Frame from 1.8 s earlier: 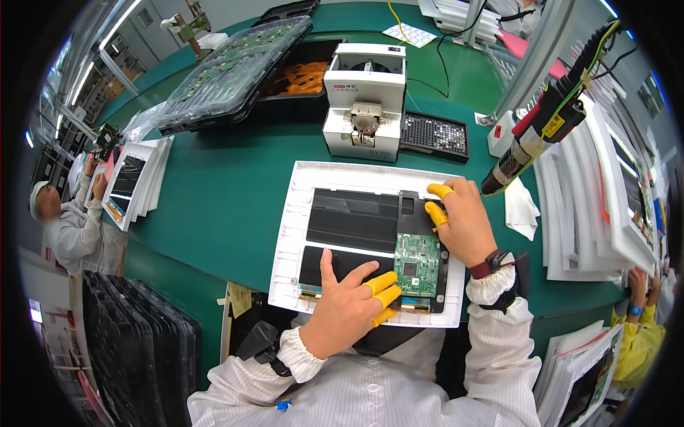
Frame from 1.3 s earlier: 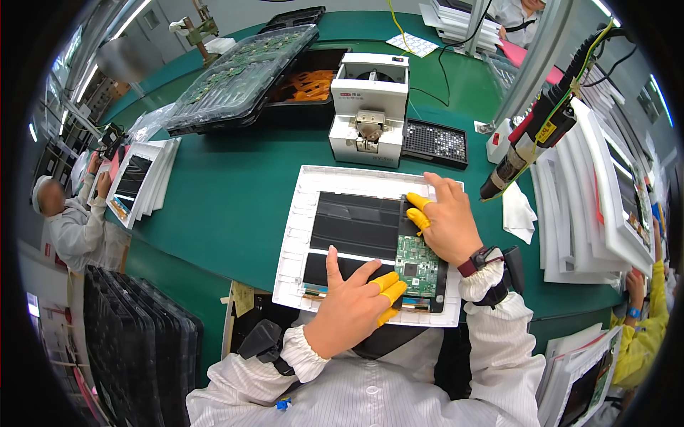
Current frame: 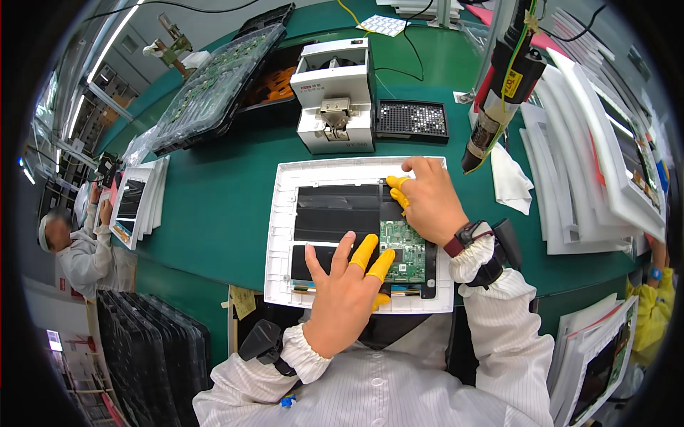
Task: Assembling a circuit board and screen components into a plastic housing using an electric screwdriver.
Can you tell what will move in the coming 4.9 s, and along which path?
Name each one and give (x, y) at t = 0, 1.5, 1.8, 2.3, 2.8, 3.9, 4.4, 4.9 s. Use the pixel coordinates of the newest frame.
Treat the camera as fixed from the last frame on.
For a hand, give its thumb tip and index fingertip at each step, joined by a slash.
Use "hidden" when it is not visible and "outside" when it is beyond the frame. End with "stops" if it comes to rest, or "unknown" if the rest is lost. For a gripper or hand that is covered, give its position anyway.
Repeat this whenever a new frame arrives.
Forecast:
left hand: (374, 295)/(381, 261) (381, 324)/(385, 292) (309, 301)/(290, 273) (264, 226)/(254, 210) (258, 230)/(254, 215) (256, 222)/(255, 211) (189, 92)/(180, 93) (182, 119)/(177, 121)
right hand: (411, 200)/(402, 186) (419, 193)/(405, 171) (473, 211)/(473, 184) (455, 253)/(474, 225) (487, 264)/(478, 257) (494, 266)/(487, 246) (503, 272)/(495, 255) (493, 279)/(496, 260)

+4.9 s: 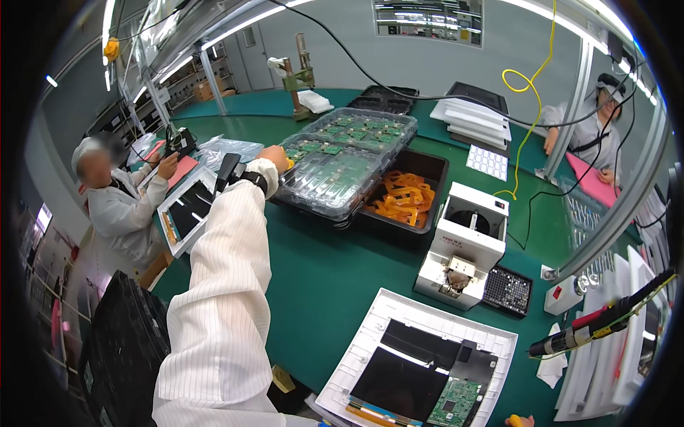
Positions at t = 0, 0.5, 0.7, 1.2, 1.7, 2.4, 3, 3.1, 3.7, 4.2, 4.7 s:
small green circuit board: hidden hidden (293, 169) (375, 151) (496, 343) (496, 337) (497, 338) (497, 338) (495, 340) stops
left hand: (286, 164)/(280, 161) (304, 169)/(296, 154) (286, 178)/(297, 163) (360, 167)/(367, 150) (478, 352)/(492, 341) (477, 346)/(486, 335) (482, 346)/(483, 337) (482, 346)/(485, 337) (467, 342)/(469, 340) (463, 342)/(466, 341) (489, 335)/(499, 335)
right hand: outside/(514, 419) outside/(515, 417) outside/(513, 417) (501, 423)/(505, 416) outside/(498, 422) outside/(498, 423) outside/(499, 423) outside/(498, 422) outside/(497, 422) outside/(497, 420) (501, 418)/(505, 412)

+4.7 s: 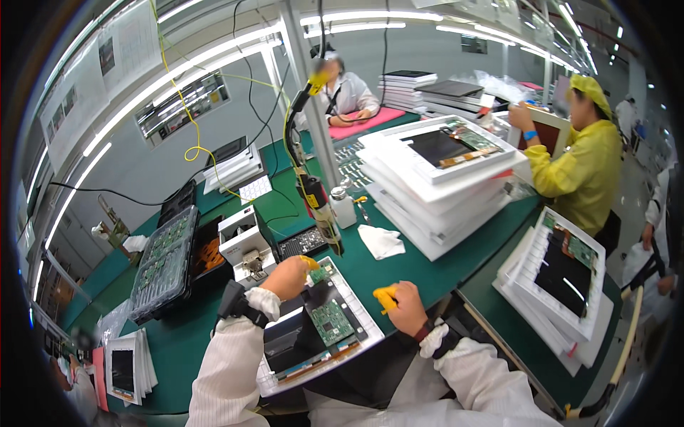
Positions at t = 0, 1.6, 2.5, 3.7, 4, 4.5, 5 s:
stack of white housings with foam sheets: (440, 176) (437, 185) (435, 190) (434, 187) (434, 192) (436, 187) (441, 187)
left hand: (306, 273)/(316, 268) (389, 256)/(398, 256) (385, 229)/(396, 232) (380, 259)/(379, 251) (378, 272)/(377, 263) (385, 275)/(386, 268) (401, 261)/(398, 255)
right hand: (385, 300)/(381, 295) (506, 208)/(500, 212) (502, 211)/(495, 209) (500, 210)/(493, 209) (504, 206)/(497, 206) (502, 196)/(495, 196) (501, 194)/(494, 195)

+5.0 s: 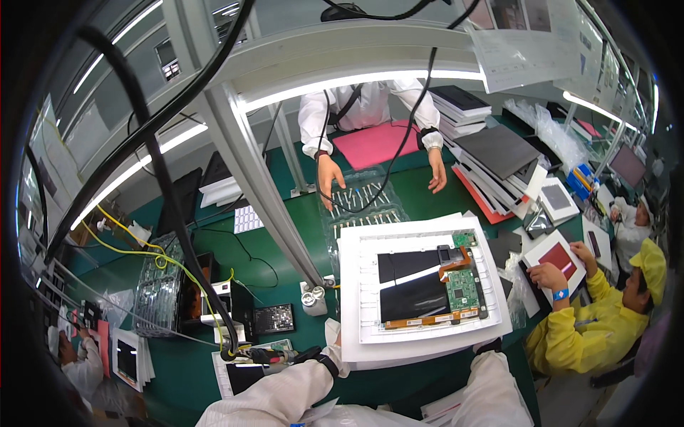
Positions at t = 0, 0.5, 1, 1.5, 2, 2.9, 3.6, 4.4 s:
stack of white housings with foam sheets: (424, 290) (432, 283) (454, 277) (465, 243) (417, 196) (390, 177) (313, 124) (313, 124)
left hand: (358, 343)/(360, 333) (356, 324)/(359, 318) (381, 312)/(377, 306) (391, 264)/(386, 263) (352, 221)/(349, 221) (346, 207)/(347, 192) (359, 225)/(355, 219) (402, 342)/(396, 328)
right hand: (489, 309)/(484, 304) (489, 306)/(483, 302) (506, 313)/(499, 308) (508, 277)/(501, 272) (470, 210)/(463, 207) (451, 181)/(445, 180) (432, 204)/(430, 197) (417, 263)/(417, 255)

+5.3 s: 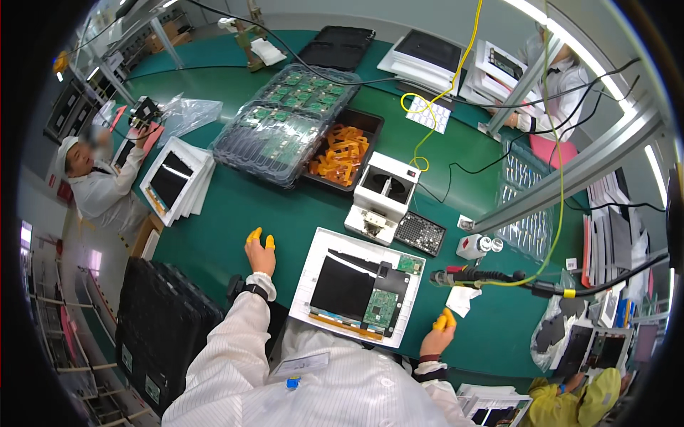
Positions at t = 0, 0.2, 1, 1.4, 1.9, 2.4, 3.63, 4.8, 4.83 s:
left hand: (267, 239)/(259, 232) (270, 241)/(260, 226) (250, 211)/(247, 207) (265, 212)/(261, 204) (267, 211)/(261, 201) (282, 200)/(279, 192) (277, 201)/(276, 196) (298, 260)/(301, 246) (298, 260)/(301, 246)
right hand: (441, 320)/(445, 312) (425, 324)/(433, 318) (423, 322)/(429, 316) (437, 321)/(438, 311) (446, 320)/(442, 309) (441, 321)/(438, 312) (437, 326)/(429, 316) (413, 350)/(413, 326) (414, 349)/(413, 326)

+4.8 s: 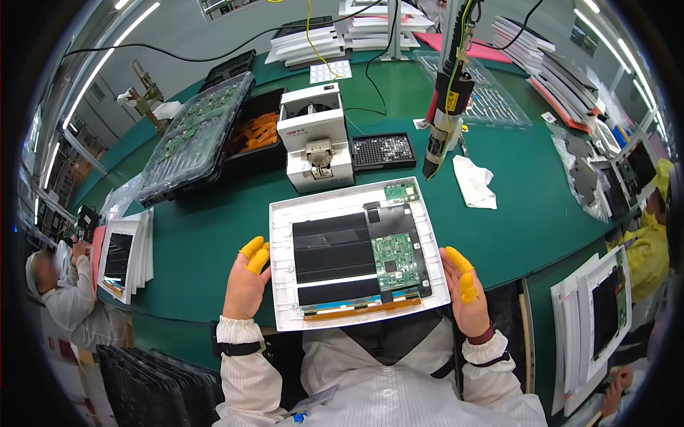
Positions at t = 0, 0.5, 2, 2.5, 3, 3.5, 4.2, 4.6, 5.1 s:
black and red electric screwdriver: (448, 117) (448, 117) (448, 117) (448, 117) (448, 117) (448, 117) (459, 108) (397, 64) (372, 78)
left hand: (263, 255)/(262, 241) (248, 229)/(252, 220) (241, 232)/(242, 223) (239, 218)/(239, 212) (270, 125)/(276, 118) (253, 112)/(257, 95) (209, 121)/(213, 98) (217, 126)/(217, 105) (219, 125)/(219, 105)
right hand: (472, 272)/(449, 250) (491, 241)/(477, 236) (473, 248)/(469, 240) (472, 249)/(468, 241) (474, 247)/(469, 242) (474, 239)/(472, 230) (458, 114)/(443, 107) (395, 57)/(386, 62) (367, 72)/(362, 79)

